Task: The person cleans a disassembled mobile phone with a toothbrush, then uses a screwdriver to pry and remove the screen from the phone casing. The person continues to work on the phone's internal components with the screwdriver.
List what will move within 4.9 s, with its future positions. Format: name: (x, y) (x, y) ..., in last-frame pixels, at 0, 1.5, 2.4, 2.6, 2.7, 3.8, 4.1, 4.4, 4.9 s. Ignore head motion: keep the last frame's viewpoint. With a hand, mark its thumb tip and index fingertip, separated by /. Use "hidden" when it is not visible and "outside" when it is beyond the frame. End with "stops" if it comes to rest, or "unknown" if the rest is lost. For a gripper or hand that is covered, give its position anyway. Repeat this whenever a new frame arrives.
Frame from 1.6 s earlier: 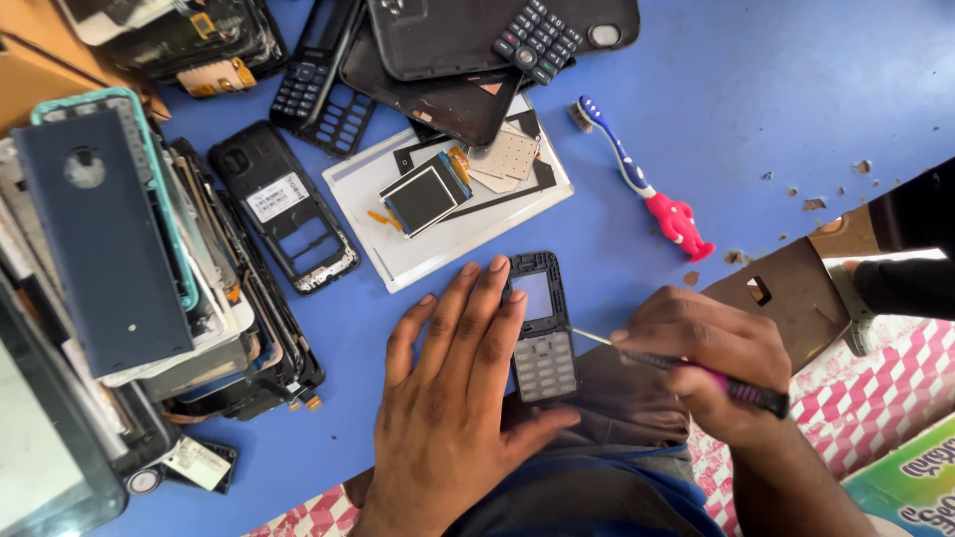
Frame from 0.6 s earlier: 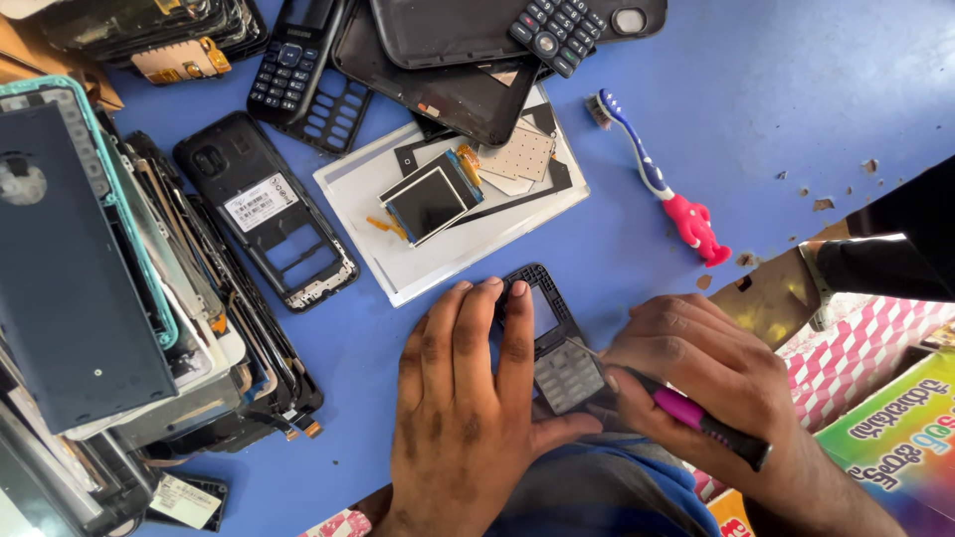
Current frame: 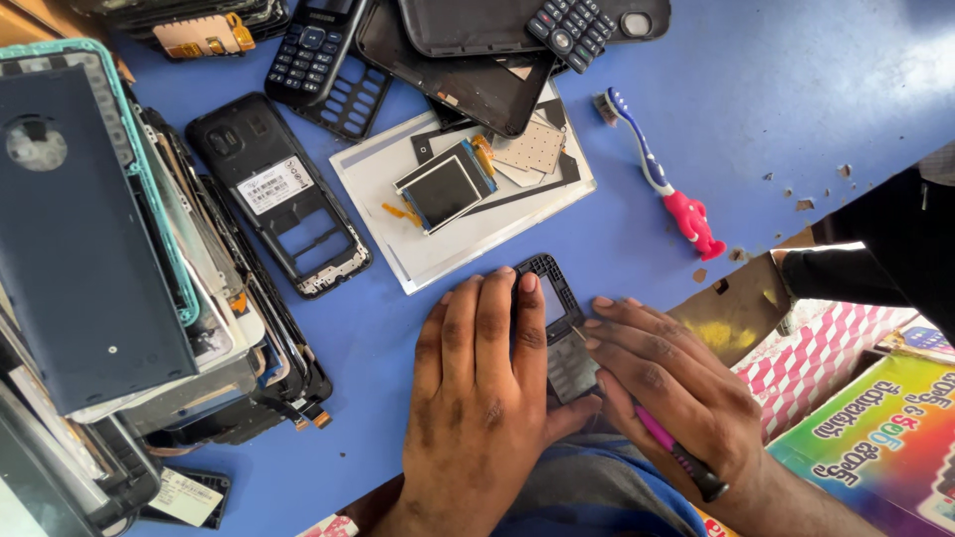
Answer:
pink and black screwdriver: (648, 418) (613, 420) (668, 404) (685, 371) (676, 362) (691, 305) (683, 307) (658, 351) (639, 394)
left hand: (587, 406)/(524, 279) (588, 399)/(528, 283) (606, 398)/(523, 276) (602, 400)/(528, 275) (603, 399)/(527, 274) (600, 394)/(520, 269) (601, 394)/(520, 267) (599, 392)/(518, 264) (596, 386)/(520, 267)
right hand: (595, 371)/(594, 339) (584, 364)/(590, 345) (615, 357)/(614, 339) (628, 337)/(618, 325) (626, 336)/(618, 320) (620, 291)/(608, 293) (617, 295)/(611, 294) (606, 326)/(608, 316) (596, 340)/(601, 326)

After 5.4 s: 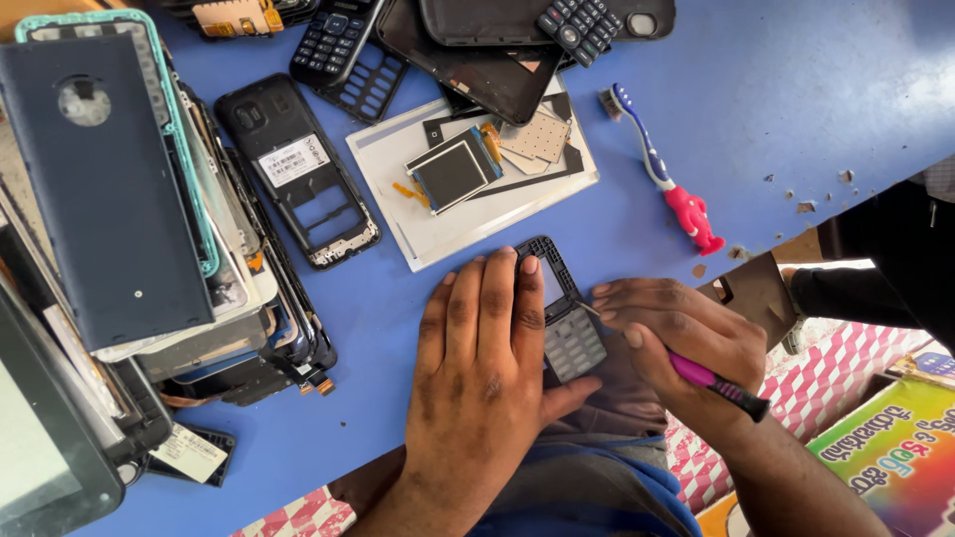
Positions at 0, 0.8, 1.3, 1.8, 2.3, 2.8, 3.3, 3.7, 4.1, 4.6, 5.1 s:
pink and black screwdriver: (682, 367) (645, 391) (638, 384) (659, 379) (674, 372) (657, 380) (645, 373) (663, 371) (661, 370) (649, 376) (666, 362)
right hand: (627, 315)/(618, 315) (594, 329)/(594, 319) (591, 333)/(593, 318) (607, 328)/(603, 320) (619, 323)/(618, 319) (604, 325)/(607, 320) (595, 315)/(598, 314) (613, 320)/(611, 315) (608, 320)/(610, 318) (597, 315)/(601, 314) (614, 309)/(608, 306)

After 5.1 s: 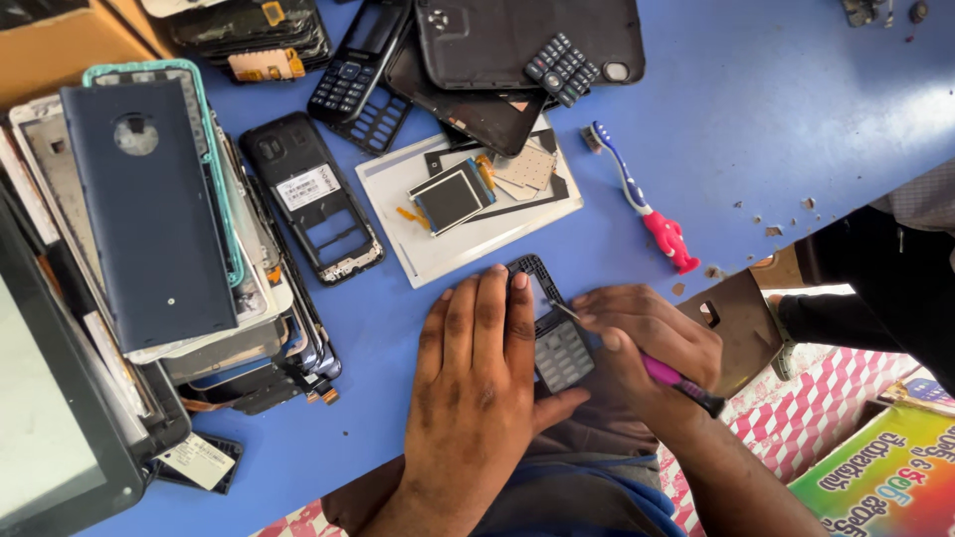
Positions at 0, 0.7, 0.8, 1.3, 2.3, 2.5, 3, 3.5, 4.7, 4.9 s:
pink and black screwdriver: (648, 365) (647, 367) (640, 370) (652, 367) (658, 370) (650, 370) (630, 366) (653, 368) (624, 375) (632, 363)

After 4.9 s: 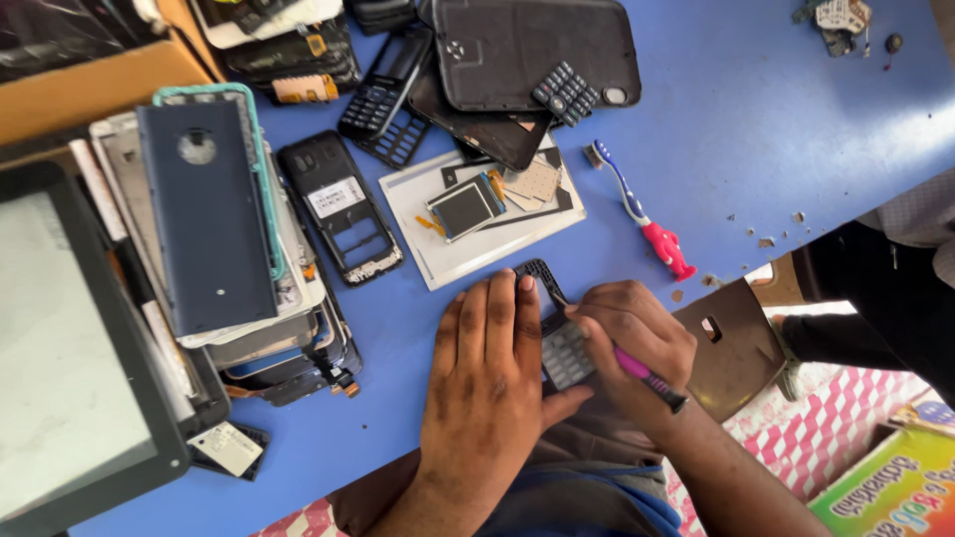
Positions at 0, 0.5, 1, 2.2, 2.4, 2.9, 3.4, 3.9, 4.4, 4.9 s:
pink and black screwdriver: (622, 359) (638, 360) (618, 376) (616, 340) (626, 331) (636, 335) (631, 335) (626, 333) (622, 326) (632, 323)
right hand: (582, 311)/(583, 311) (596, 315)/(592, 317) (581, 320)/(585, 325) (573, 292)/(573, 297) (585, 288)/(579, 294) (594, 288)/(583, 300) (584, 287)/(580, 295) (579, 287)/(576, 295) (573, 292)/(575, 293) (587, 307)/(590, 289)

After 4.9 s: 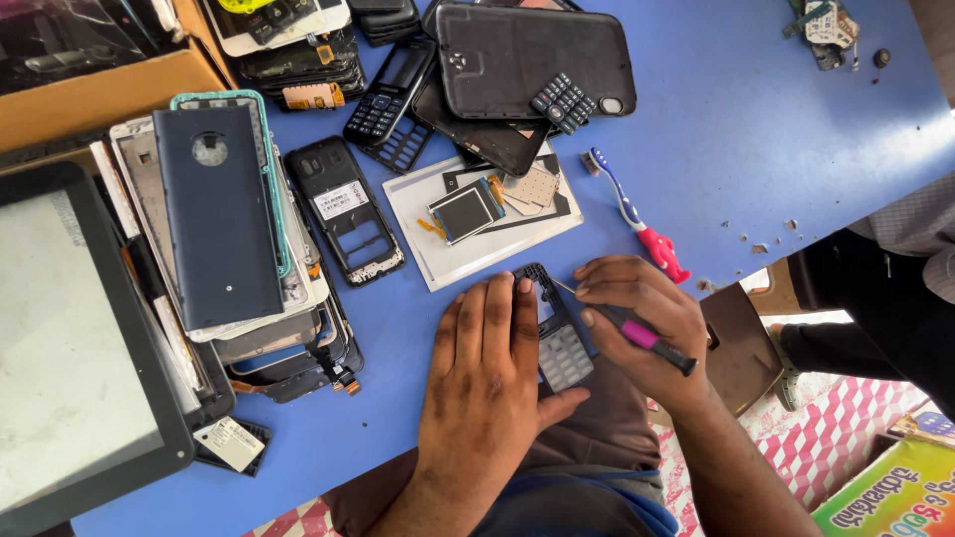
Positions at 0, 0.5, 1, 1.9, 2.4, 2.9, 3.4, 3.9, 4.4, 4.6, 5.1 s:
pink and black screwdriver: (627, 327) (645, 320) (684, 320) (682, 351) (632, 347) (635, 349) (629, 350) (630, 353) (637, 351) (641, 354) (631, 355)
black phone front casing with grey keypad: (549, 327) (553, 319) (581, 334) (570, 350) (569, 344) (562, 341) (567, 337) stops
left hand: (581, 393)/(519, 282) (592, 386)/(534, 301) (571, 322)/(551, 297) (551, 306)/(547, 298) (551, 302)/(542, 295) (543, 299)/(538, 291) (544, 297)/(538, 288) (539, 298)/(541, 291) (535, 296)/(541, 296) (533, 296)/(539, 296) (543, 300)/(543, 298)
right hand: (584, 311)/(586, 293) (597, 301)/(602, 294) (641, 312)/(634, 281) (669, 351)/(617, 310) (590, 337)/(596, 314) (589, 330)/(595, 313) (584, 325)/(593, 313) (582, 327)/(592, 314) (590, 326)/(599, 313) (594, 329)/(602, 319) (587, 325)/(598, 313)

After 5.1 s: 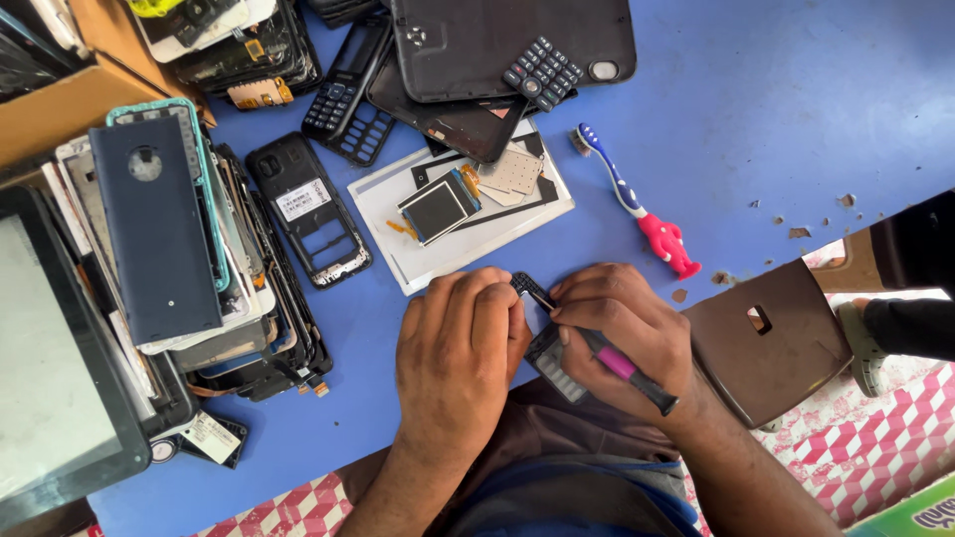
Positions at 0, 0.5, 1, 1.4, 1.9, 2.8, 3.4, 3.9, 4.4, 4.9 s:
pink and black screwdriver: (604, 355) (599, 356) (600, 351) (603, 357) (600, 355) (599, 313) (604, 294) (600, 292) (609, 296) (631, 301)
black phone front casing with grey keypad: (543, 339) (544, 335) (547, 330) (546, 333) (553, 332) (571, 357) (576, 348) (570, 338) (564, 327) (560, 327)
thin black gasket strip: hidden hidden (514, 302) (507, 340) (523, 357) (530, 321) (538, 299) (525, 283) (541, 306) (549, 322)
left hand: (513, 298)/(506, 298) (509, 299)/(507, 294) (505, 313)/(499, 311) (499, 359)/(489, 353) (530, 376)/(512, 374) (528, 346)/(517, 326) (603, 399)/(483, 302) (603, 394)/(522, 310) (589, 397)/(514, 292) (586, 393)/(511, 288)
right hand: (561, 322)/(565, 312) (558, 318)/(561, 310) (559, 311)/(564, 306) (561, 315)/(566, 310) (556, 330)/(564, 308) (543, 326)/(561, 311) (543, 307)/(561, 286) (541, 303)/(562, 280) (551, 314)/(571, 295) (572, 322)/(591, 306)

